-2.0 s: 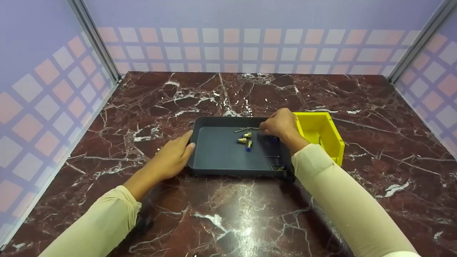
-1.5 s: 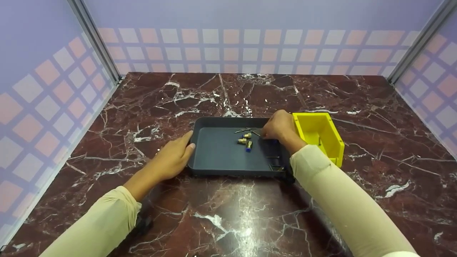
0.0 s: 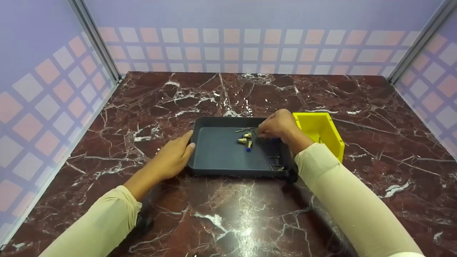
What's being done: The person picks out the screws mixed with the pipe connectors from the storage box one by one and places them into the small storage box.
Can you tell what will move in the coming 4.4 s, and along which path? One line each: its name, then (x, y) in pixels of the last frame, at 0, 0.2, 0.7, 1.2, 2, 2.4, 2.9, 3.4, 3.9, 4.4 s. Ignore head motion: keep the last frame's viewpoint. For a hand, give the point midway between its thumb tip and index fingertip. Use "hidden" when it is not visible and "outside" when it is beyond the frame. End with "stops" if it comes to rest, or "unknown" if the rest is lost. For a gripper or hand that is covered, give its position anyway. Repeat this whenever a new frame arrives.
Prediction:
thin dark metal screw: hidden hidden (267, 121) (287, 114) (318, 117) (317, 119) (317, 119) (308, 135) stops
right hand: (257, 128) (257, 126) (266, 117) (288, 108) (315, 111) (315, 114) (314, 115) (312, 114) (302, 114) (282, 113)

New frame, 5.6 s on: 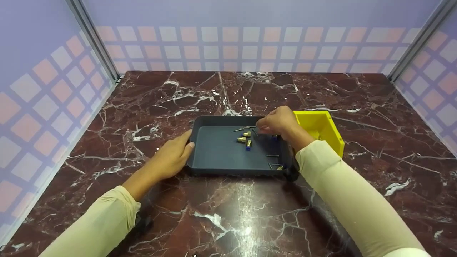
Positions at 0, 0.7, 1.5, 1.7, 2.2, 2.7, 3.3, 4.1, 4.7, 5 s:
thin dark metal screw: (255, 133) hidden hidden hidden (253, 130) (260, 123) (272, 115) (305, 109) (319, 113) (319, 115)
right hand: (256, 123) (255, 129) (254, 133) (254, 132) (253, 130) (259, 124) (271, 114) (302, 110) (314, 113) (315, 115)

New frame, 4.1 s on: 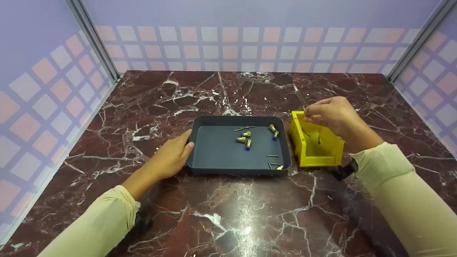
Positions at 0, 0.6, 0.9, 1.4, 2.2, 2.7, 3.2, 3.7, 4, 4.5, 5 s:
thin dark metal screw: (305, 109) (318, 113) (318, 115) (318, 115) (310, 141) stops
right hand: (302, 110) (314, 113) (314, 115) (315, 115) (314, 115) (302, 112) (286, 114) (274, 122) (270, 128) (264, 133) (262, 142)

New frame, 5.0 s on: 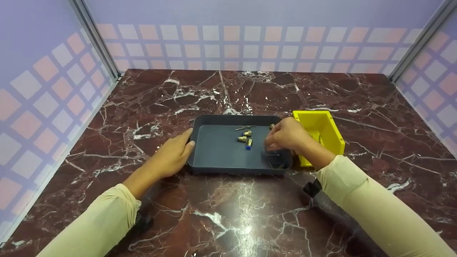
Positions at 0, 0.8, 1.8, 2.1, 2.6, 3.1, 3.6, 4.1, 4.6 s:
thin dark metal screw: (273, 155) (272, 156) (266, 145) (271, 129) (288, 113) (313, 121) (318, 123) (318, 124) (310, 143)
right hand: (263, 142) (266, 149) (264, 138) (270, 129) (290, 115) (308, 110) (314, 114) stops

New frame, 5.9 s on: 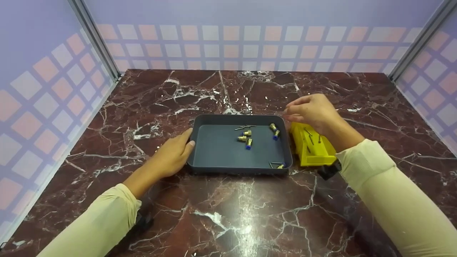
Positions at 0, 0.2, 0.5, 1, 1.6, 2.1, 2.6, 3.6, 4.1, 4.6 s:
right hand: (283, 107) (275, 108) (266, 110) (257, 115) (251, 121) (248, 126) (247, 126) (251, 126) stops

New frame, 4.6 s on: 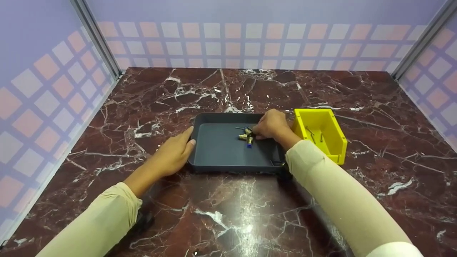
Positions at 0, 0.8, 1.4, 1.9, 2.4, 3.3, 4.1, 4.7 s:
thin dark metal screw: (250, 131) (253, 123) (279, 110) (312, 104) (323, 110) (321, 113) (312, 132) (312, 132)
right hand: (253, 128) (257, 126) (279, 110) (310, 106) (321, 112) (320, 115) (320, 114) (313, 108)

